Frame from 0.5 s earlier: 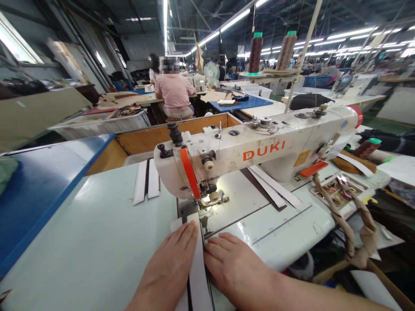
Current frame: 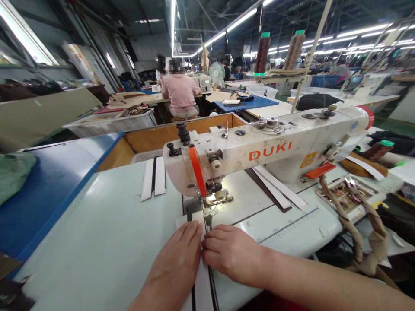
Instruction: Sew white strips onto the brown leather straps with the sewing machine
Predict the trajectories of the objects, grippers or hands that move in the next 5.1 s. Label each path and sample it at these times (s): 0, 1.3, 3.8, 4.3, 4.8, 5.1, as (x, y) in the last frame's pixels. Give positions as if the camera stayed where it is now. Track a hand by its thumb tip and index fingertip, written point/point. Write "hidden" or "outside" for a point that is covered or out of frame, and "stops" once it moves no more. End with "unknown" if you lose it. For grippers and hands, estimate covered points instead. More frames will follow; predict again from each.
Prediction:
brown zipper strap with two white strips: (200, 263) (208, 245) (199, 246) (199, 236) (198, 211) (198, 204)
left hand: (193, 245)/(205, 229) (200, 224)/(210, 212) unknown
right hand: (203, 261)/(210, 261) (207, 234)/(213, 236) (232, 295)/(227, 294) (230, 283)/(229, 285) (217, 236)/(219, 239) (212, 220)/(213, 220)

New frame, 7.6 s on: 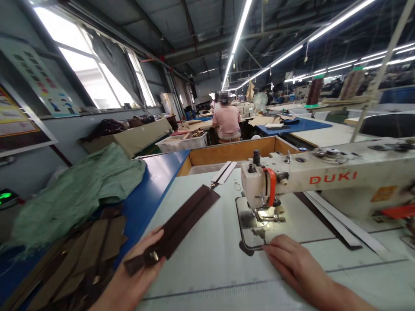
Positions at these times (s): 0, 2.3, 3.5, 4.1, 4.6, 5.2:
brown leather zipper strap: (180, 225) (244, 244) (245, 224) (245, 224) (245, 224) (247, 248)
white strip with brown backing: (350, 225) (350, 225) (337, 210) (313, 281) (229, 266) (249, 247)
right hand: (273, 257)/(262, 255) (257, 268)/(251, 243) (350, 215)/(354, 212) outside (275, 268)/(264, 247) (258, 252)/(252, 244)

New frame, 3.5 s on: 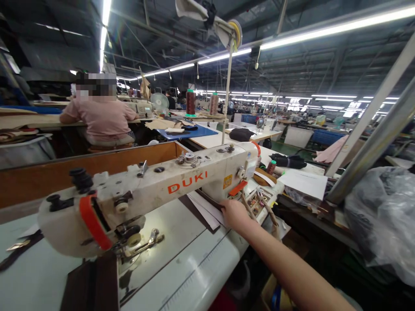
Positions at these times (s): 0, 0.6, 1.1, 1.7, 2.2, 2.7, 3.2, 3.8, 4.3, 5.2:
brown leather zipper strap: (92, 289) (92, 289) (92, 289) outside outside outside outside outside stops
white strip with brown backing: (211, 210) outside outside outside outside outside outside outside stops
right hand: (218, 210)/(221, 206) (234, 295)/(227, 298) outside outside outside outside outside outside outside outside

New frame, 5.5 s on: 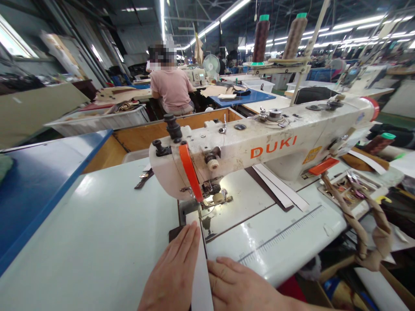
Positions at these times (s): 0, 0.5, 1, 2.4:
white strip with brown backing: (200, 266) (201, 266) (199, 270) (210, 260)
left hand: (187, 260)/(200, 234) (185, 259)/(201, 231) (182, 254)/(200, 232) (200, 230)/(207, 216)
right hand: (202, 304)/(203, 293) (202, 308)/(204, 294) outside/(202, 297) (207, 243)/(216, 244)

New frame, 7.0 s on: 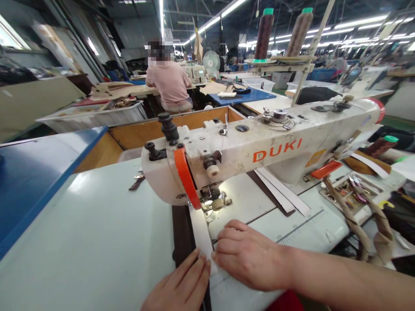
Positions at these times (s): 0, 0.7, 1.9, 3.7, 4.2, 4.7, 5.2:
brown leather zipper strap: (185, 235) (196, 227) hidden (177, 252) (168, 266) (170, 272) (185, 295)
white strip with brown backing: (200, 232) (201, 214) hidden (160, 251) (145, 271) (146, 275) outside
white strip with brown backing: (287, 193) (287, 193) (287, 193) (279, 185) (306, 217) (253, 253) (172, 309)
left hand: (193, 284)/(209, 266) (185, 226)/(201, 218) unknown
right hand: (219, 266)/(223, 267) (209, 225)/(208, 224) outside (289, 191)/(294, 196) (331, 226)/(321, 227) (214, 298)/(201, 289) outside/(177, 294)

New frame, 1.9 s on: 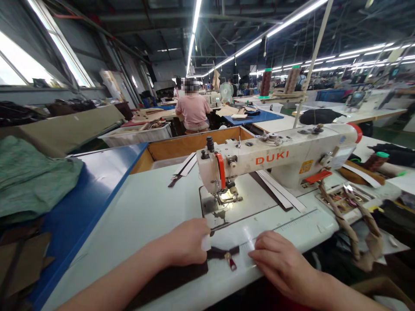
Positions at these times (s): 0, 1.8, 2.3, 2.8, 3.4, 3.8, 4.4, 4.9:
brown leather zipper strap: hidden (202, 230) (202, 225) (203, 228) (210, 251) (210, 248) (218, 246) (216, 238)
white strip with brown backing: hidden (190, 228) (190, 225) (190, 227) (191, 256) (193, 254) (204, 247) (202, 214)
white strip with brown backing: (284, 191) (279, 186) (296, 206) (256, 226) (204, 253) (204, 256) (218, 250) (217, 242)
right hand: (259, 261)/(248, 262) (288, 192)/(293, 197) (315, 213)/(311, 218) (230, 245)/(222, 241) (219, 294)/(206, 248) (210, 254)/(208, 243) (223, 270)/(217, 249) (218, 270)/(214, 250)

